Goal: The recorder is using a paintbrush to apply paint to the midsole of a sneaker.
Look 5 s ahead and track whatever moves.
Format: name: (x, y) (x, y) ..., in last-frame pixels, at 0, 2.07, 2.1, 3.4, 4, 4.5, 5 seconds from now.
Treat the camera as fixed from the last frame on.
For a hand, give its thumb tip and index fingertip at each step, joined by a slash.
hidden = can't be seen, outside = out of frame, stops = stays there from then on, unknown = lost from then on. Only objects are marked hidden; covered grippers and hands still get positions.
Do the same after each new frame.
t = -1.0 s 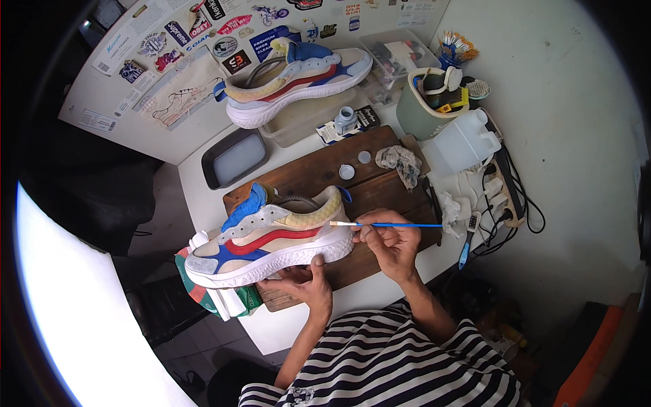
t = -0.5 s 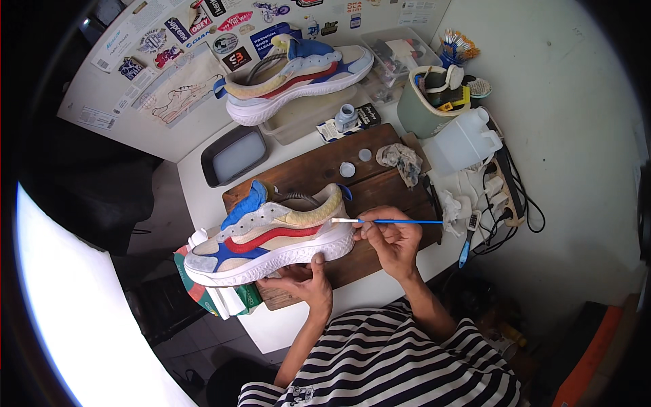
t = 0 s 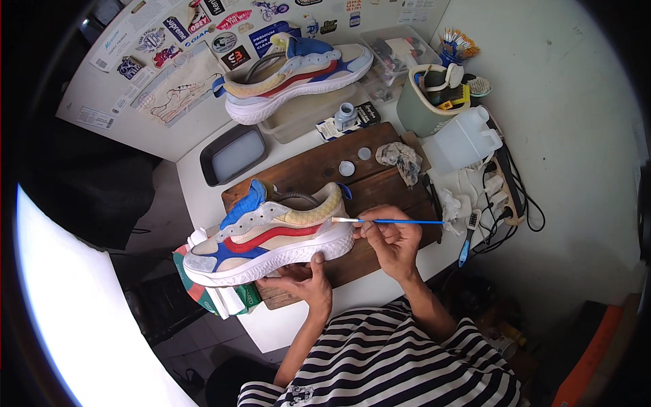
blue-handled paintbrush: (388, 221) (388, 174) (388, 174) (388, 227) stops
right hand: (367, 225)/(363, 218) (372, 179)/(371, 170) (371, 179)/(370, 170) (367, 231)/(368, 223) stops

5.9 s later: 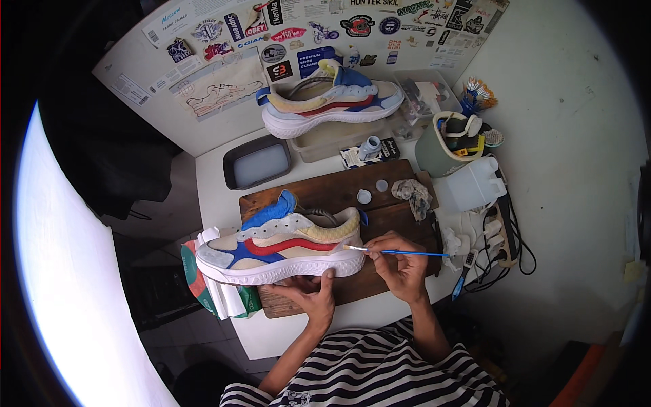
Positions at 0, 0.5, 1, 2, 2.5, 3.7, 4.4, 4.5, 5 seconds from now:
blue-handled paintbrush: (396, 252) (391, 256) (398, 253) (413, 236) (397, 202) (397, 246) (400, 247) (398, 249) (394, 251)
right hand: (374, 256)/(374, 249) (371, 256)/(372, 251) (374, 252)/(376, 247) (398, 236)/(397, 230) (381, 203)/(382, 196) (379, 250)/(378, 242) (381, 250)/(382, 241) (379, 251)/(380, 243) (373, 253)/(375, 246)

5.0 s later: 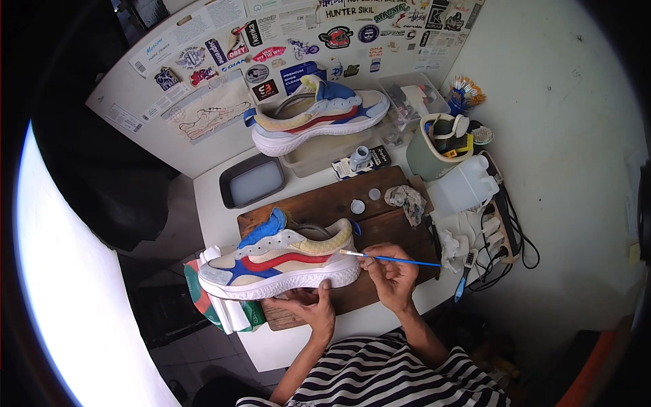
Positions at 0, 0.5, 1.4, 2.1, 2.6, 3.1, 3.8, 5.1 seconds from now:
sneaker with red stripe and blue accents: (281, 263) (281, 262) (281, 262) (281, 262) (281, 262) (281, 262) (281, 262) (308, 266)
blue-handled paintbrush: (390, 258) (389, 261) (395, 258) (394, 258) (390, 264) (389, 265) (389, 263) (405, 269)
right hand: (368, 262)/(370, 254) (368, 264)/(369, 256) (373, 261)/(374, 255) (372, 261)/(373, 254) (369, 263)/(370, 257) (365, 266)/(367, 260) (368, 264)/(370, 258) (361, 306)/(404, 232)

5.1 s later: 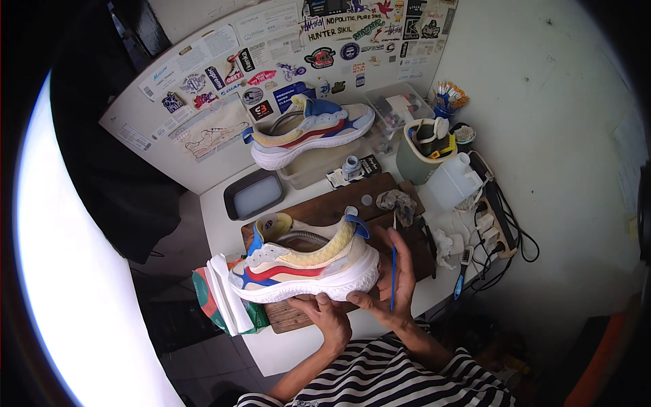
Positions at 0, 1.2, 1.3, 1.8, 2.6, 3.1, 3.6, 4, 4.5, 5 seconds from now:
sneaker with red stripe and blue accents: (305, 267) (331, 280) (327, 280) (298, 296) (292, 266) (321, 267) (343, 306) (346, 314) stops
blue-handled paintbrush: (394, 263) (413, 248) (408, 240) (385, 213) (378, 208) (446, 197) (446, 241) (453, 253) (459, 254) (460, 257)
left hand: (313, 294)/(287, 286) (296, 284)/(312, 268) (292, 288)/(309, 272) (272, 300)/(280, 280) (263, 283)/(257, 255) (294, 266)/(300, 246) (331, 273)/(352, 248) (343, 278)/(360, 259) stops
right hand: (353, 298)/(392, 230) (370, 309)/(405, 213) (367, 308)/(399, 206) (372, 219)/(364, 211) (365, 209)/(363, 206) (437, 200)/(432, 192) (420, 267)/(414, 258) (423, 280)/(420, 267) (422, 274)/(424, 266) (422, 277)/(424, 271)

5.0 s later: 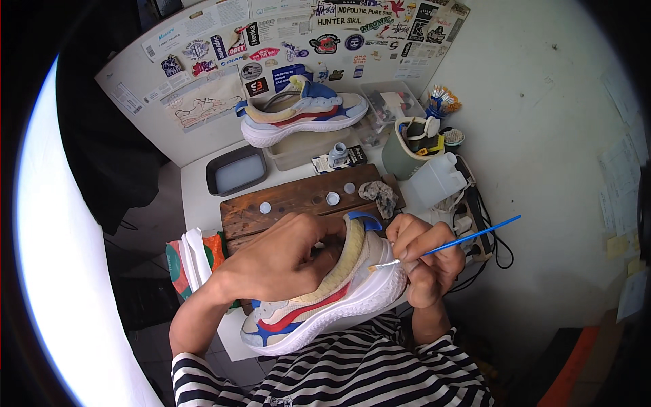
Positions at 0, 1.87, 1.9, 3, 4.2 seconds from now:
blue-handled paintbrush: (446, 245) (449, 256) (449, 259) (428, 251) (423, 255)
right hand: (406, 262)/(409, 255) (406, 270)/(407, 264) (406, 272)/(407, 264) (389, 263)/(391, 258) (387, 267)/(388, 263)

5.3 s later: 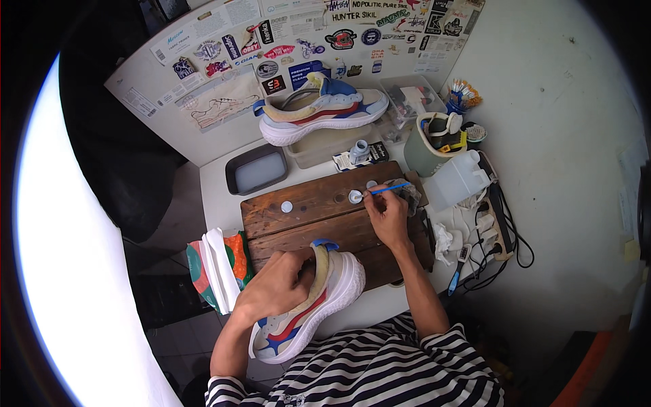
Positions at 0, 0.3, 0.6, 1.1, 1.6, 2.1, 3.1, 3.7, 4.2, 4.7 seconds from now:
sneaker with red stripe and blue accents: (313, 302) (319, 301) (334, 310) (334, 315) (334, 315) (332, 315) (331, 313) (330, 312) (331, 310) (339, 262)
blue-handled paintbrush: (384, 190) (416, 197) (433, 250) (432, 258) (434, 256) (432, 268) (426, 274) (429, 263) (436, 272) (428, 296)
left hand: (308, 273)/(314, 262) (310, 272)/(320, 258) (321, 281)/(337, 259) (325, 286)/(343, 265) (327, 285)/(344, 263) (327, 282)/(346, 261) (330, 280)/(347, 261) (333, 279)/(348, 265) (333, 277)/(348, 261) (315, 252)/(323, 242)
right hand: (368, 195)/(371, 193) (400, 198)/(398, 197) (404, 262)/(406, 252) (397, 274)/(398, 267) (400, 271)/(398, 265) (392, 279)/(395, 273) (384, 285)/(384, 280) (393, 278)/(393, 273) (392, 281)/(396, 276) (405, 285)/(410, 275)

